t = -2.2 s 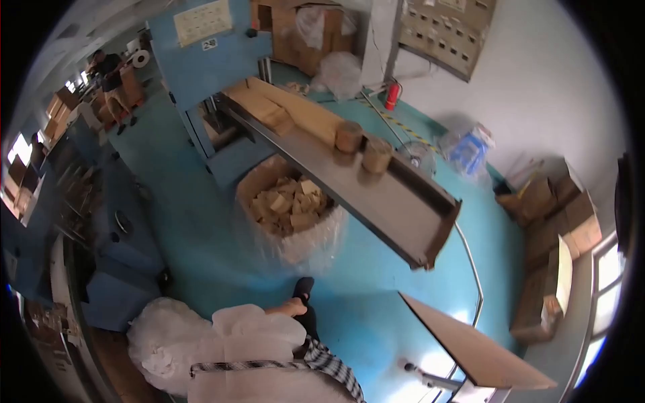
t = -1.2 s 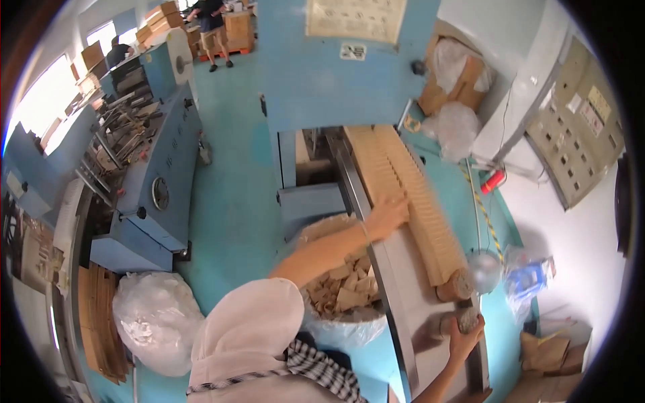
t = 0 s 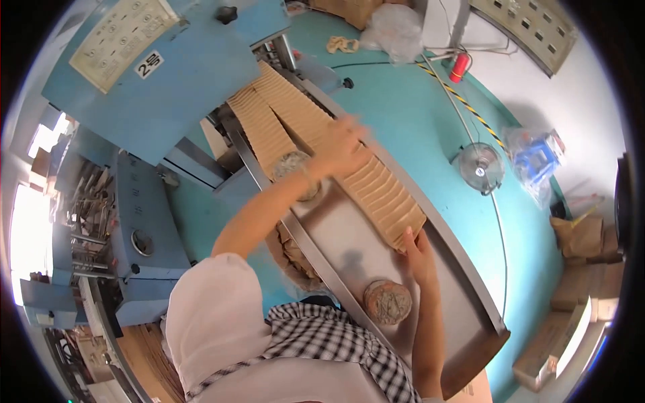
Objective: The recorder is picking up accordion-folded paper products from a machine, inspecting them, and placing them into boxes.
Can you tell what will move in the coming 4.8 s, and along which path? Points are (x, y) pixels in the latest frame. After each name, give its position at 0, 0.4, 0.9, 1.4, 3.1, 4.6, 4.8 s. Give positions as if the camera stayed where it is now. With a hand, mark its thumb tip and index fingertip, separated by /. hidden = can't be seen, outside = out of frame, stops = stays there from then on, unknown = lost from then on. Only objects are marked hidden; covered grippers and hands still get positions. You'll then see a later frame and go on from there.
long row of folded brown paper: (365, 181) (344, 169) (362, 182) (428, 263) (451, 297) (449, 286) (454, 326)
left hand: (366, 152)/(361, 133) (299, 102)/(282, 95) (321, 119)/(297, 108) (400, 228)/(378, 181) (396, 235)/(400, 209) (414, 290)/(432, 259) (412, 330)/(439, 313)
right hand: (403, 230)/(400, 228) (394, 229)/(400, 219) (405, 236)/(415, 230) (449, 326)/(474, 324) (395, 240)/(410, 226) (465, 333)/(494, 318) (454, 380)/(490, 376)

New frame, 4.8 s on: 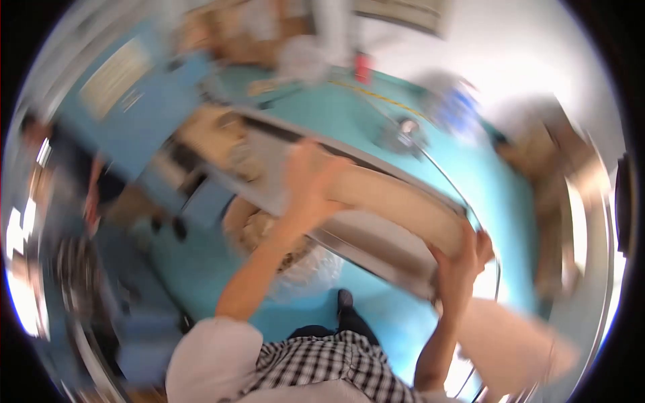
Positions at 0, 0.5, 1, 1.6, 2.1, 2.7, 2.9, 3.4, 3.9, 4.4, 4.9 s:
long row of folded brown paper: (393, 199) (428, 396) outside outside outside outside outside outside outside outside outside
left hand: (350, 207)/(348, 166) (385, 363)/(416, 354) outside outside outside outside outside outside outside outside outside
right hand: (436, 250)/(464, 221) outside outside outside outside outside outside outside outside outside outside

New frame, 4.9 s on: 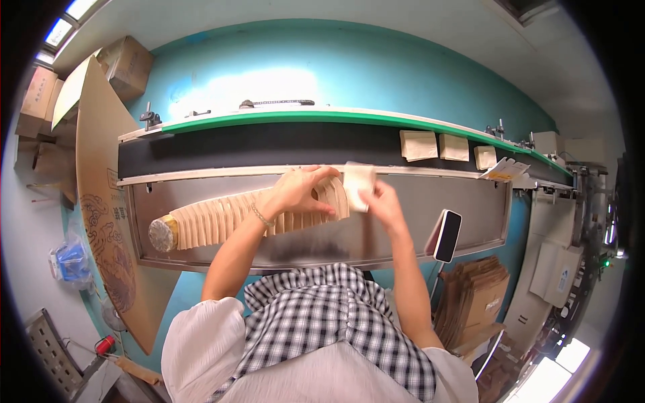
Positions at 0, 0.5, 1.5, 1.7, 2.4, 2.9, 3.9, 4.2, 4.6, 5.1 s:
long row of folded brown paper: (246, 215) (241, 216) (234, 214) (241, 212) (235, 217) (230, 216) (223, 213) (225, 213) (218, 217) (219, 220)
small folded paper bundle: (360, 185) (462, 155) (462, 155) (462, 155) (462, 155) hidden hidden hidden hidden hidden
small folded paper bundle: hidden (345, 190) (430, 151) (430, 151) (430, 151) (430, 151) hidden hidden hidden hidden
small folded paper bundle: hidden hidden (373, 146) (393, 148) (417, 169) (417, 169) (417, 169) (417, 169) hidden hidden
small folded paper bundle: hidden hidden hidden hidden (309, 209) (421, 157) stops
small folded paper bundle: hidden hidden hidden hidden hidden (299, 214) (401, 157) stops
small folded paper bundle: hidden hidden hidden hidden hidden hidden (271, 202) (337, 148) stops
left hand: (333, 212)/(336, 174) (326, 215)/(329, 176) (320, 210)/(317, 176) (321, 211)/(320, 177) (314, 218)/(316, 173) (307, 217)/(311, 172) (297, 212)/(294, 171) (294, 212)/(291, 172) (287, 214)/(283, 177) (277, 216)/(274, 181)
right hand: (362, 183)/(359, 182) (350, 189)/(349, 185) (341, 176)/(358, 166) (399, 150)/(408, 152) (326, 192)/(329, 190) (316, 192)/(325, 186) (312, 189)/(318, 187) (312, 174)/(317, 169) (327, 161)/(320, 165) (310, 185)/(310, 184)

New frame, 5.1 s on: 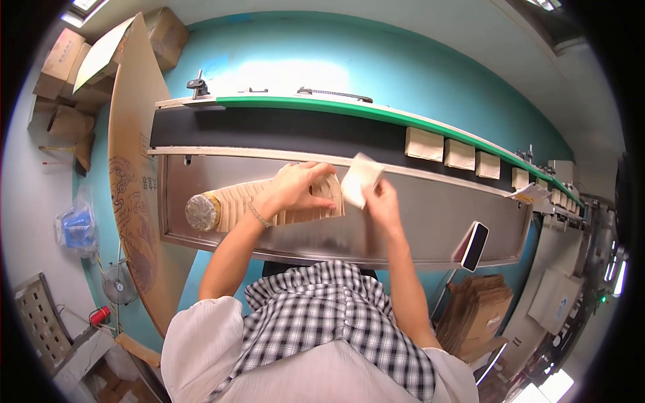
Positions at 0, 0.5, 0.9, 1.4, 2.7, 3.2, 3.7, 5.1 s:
small folded paper bundle: (362, 180) (368, 147) (368, 147) (368, 147) (368, 147) hidden hidden hidden
small folded paper bundle: hidden (316, 192) (447, 178) (447, 178) (447, 178) (447, 178) (447, 178) hidden
small folded paper bundle: hidden hidden (289, 196) (388, 171) (388, 171) (388, 171) (388, 171) hidden
small folded paper bundle: hidden hidden hidden (264, 196) (319, 162) (319, 162) (319, 162) hidden
small folded paper bundle: hidden hidden hidden hidden (292, 126) (280, 156) stops
small folded paper bundle: hidden hidden hidden hidden hidden (303, 192) (313, 190) (430, 151)
left hand: (332, 207)/(332, 172) (323, 208)/(326, 170) (318, 210)/(321, 172) (311, 212)/(314, 174) (300, 208)/(301, 173) (292, 212)/(297, 168) (290, 210)/(292, 172) (282, 209)/(280, 177)
right hand: (363, 181)/(360, 180) (360, 180)/(357, 181) (336, 192)/(338, 194) (324, 191)/(327, 191) (328, 126)/(326, 124) (304, 185)/(309, 182) (319, 183)/(320, 182) (312, 196)/(314, 189)

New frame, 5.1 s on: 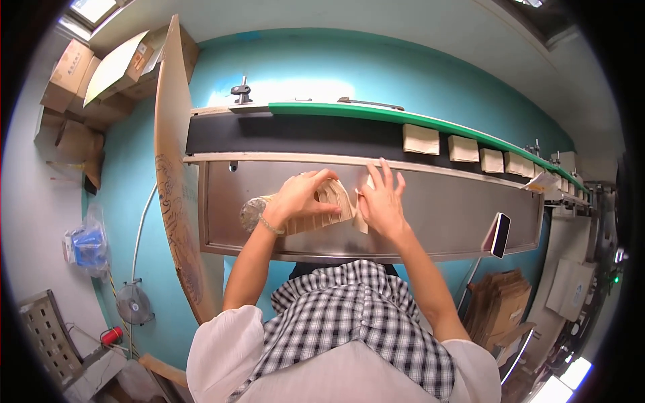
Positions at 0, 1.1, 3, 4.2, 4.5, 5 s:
long row of folded brown paper: (310, 212) (311, 210) (301, 210) (335, 193) (331, 193) (338, 189)
small folded paper bundle: hidden hidden hidden (357, 191) (356, 198) (420, 138)
left hand: (340, 210)/(333, 180) (333, 212)/(332, 177) (292, 239)/(272, 235) (352, 204)/(312, 176) (346, 204)/(308, 177) (348, 200)/(321, 174)
right hand: (362, 197)/(364, 191) (346, 187)/(343, 189) (362, 168)/(354, 173) (354, 186)/(349, 186) (353, 197)/(350, 196) (352, 191)/(349, 191)

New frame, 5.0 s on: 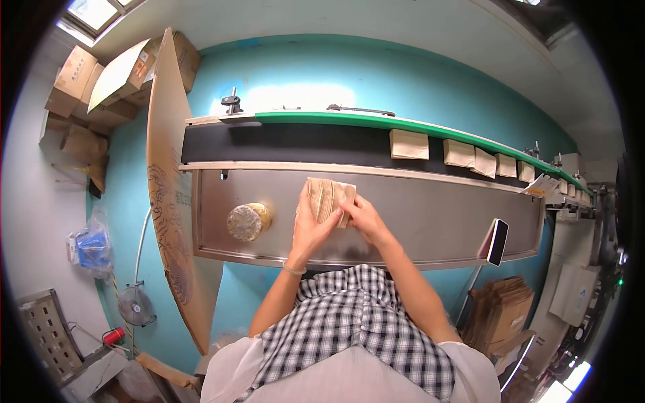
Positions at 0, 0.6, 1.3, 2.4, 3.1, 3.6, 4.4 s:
small folded paper bundle: (346, 200) (404, 145) (404, 145) hidden hidden hidden hidden
small folded paper bundle: hidden (341, 196) (399, 147) hidden hidden hidden hidden
left hand: (334, 208)/(308, 183) (336, 208)/(317, 182) (321, 198)/(310, 176) (326, 226)/(317, 222) (294, 298)/(289, 301) (289, 368)/(290, 367) outside
right hand: (340, 200)/(338, 199) (337, 196)/(331, 199) (368, 199)/(370, 192) (306, 200)/(305, 191) outside unknown

